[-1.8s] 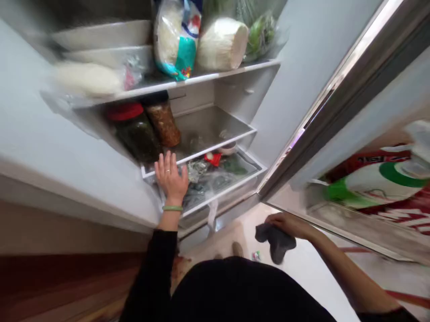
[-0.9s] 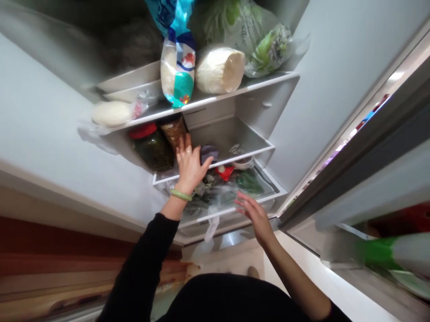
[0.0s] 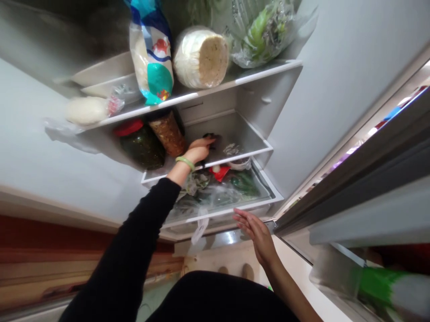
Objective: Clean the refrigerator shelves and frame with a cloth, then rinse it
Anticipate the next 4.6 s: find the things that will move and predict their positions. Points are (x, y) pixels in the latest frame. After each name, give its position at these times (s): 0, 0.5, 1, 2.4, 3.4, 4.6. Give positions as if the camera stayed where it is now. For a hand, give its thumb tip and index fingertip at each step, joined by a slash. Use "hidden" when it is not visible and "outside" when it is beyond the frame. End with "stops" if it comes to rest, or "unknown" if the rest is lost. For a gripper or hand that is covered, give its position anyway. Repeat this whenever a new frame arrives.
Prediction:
gray and green cleaning cloth: (212, 142) (226, 191) (221, 221) (229, 156) (228, 158) (233, 160)
left hand: (207, 147)/(217, 141) (220, 177)/(226, 176) (211, 205)/(210, 202) (207, 166)/(212, 147) (216, 169)/(212, 144) (216, 166)/(215, 150)
right hand: (248, 213)/(237, 211) (239, 194)/(244, 175) (235, 215)/(232, 213) (244, 156)/(236, 146) stops

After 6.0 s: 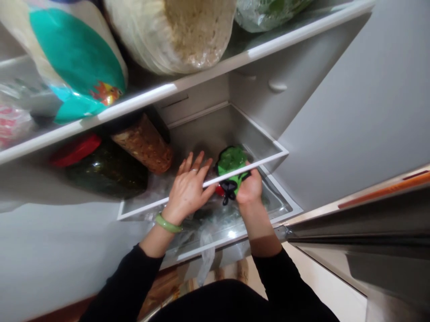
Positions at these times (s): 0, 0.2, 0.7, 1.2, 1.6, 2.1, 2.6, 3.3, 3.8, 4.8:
gray and green cleaning cloth: (232, 167) (231, 164) (232, 165) (233, 165) (234, 175) (229, 176) (231, 175) (223, 174) (224, 176) (235, 184)
right hand: (243, 163)/(238, 155) (244, 162)/(239, 156) (244, 160)/(238, 154) (244, 162)/(239, 157) (243, 166)/(239, 162) (239, 166)/(233, 160) (240, 167)/(234, 160) (237, 170)/(232, 166) (237, 172)/(229, 167) (244, 176)/(237, 171)

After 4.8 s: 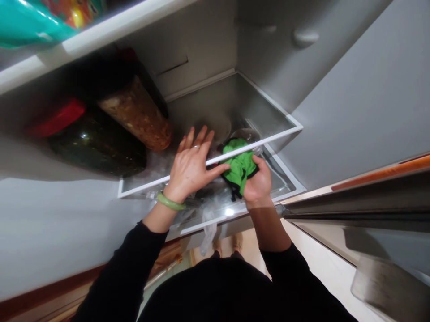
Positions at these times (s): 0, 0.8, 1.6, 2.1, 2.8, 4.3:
gray and green cleaning cloth: (239, 162) (245, 160) (244, 157) (241, 163) (242, 164) (242, 194)
left hand: (229, 166)/(212, 132) (228, 165)/(213, 132) (228, 165)/(213, 132) (228, 165)/(214, 132) (228, 165)/(215, 132) (220, 174)/(214, 172)
right hand: (249, 153)/(242, 148) (258, 152)/(249, 145) (255, 151)/(249, 143) (252, 154)/(247, 150) (254, 154)/(247, 147) (275, 173)/(268, 172)

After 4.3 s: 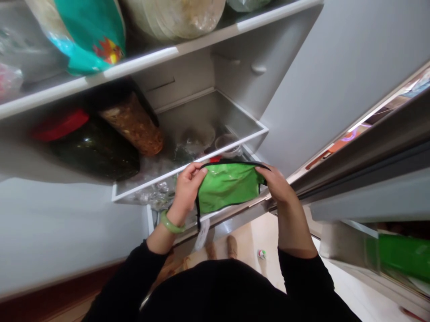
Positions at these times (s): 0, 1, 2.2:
gray and green cleaning cloth: (228, 186) (249, 146) (224, 158)
left hand: (209, 169)/(204, 169) (203, 154)/(192, 136) (212, 160)/(192, 131)
right hand: (253, 166)/(248, 167) (269, 139)/(261, 126) (250, 152)/(237, 146)

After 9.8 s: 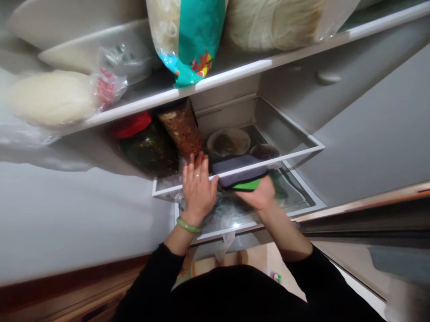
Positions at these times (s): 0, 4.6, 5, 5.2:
gray and green cleaning cloth: (239, 171) (228, 118) (209, 146) (198, 164)
left hand: (216, 175)/(207, 156) (193, 207)/(188, 194) (195, 209)/(202, 200) (195, 196)/(198, 183)
right hand: (245, 164)/(238, 154) (240, 119)/(237, 114) unknown

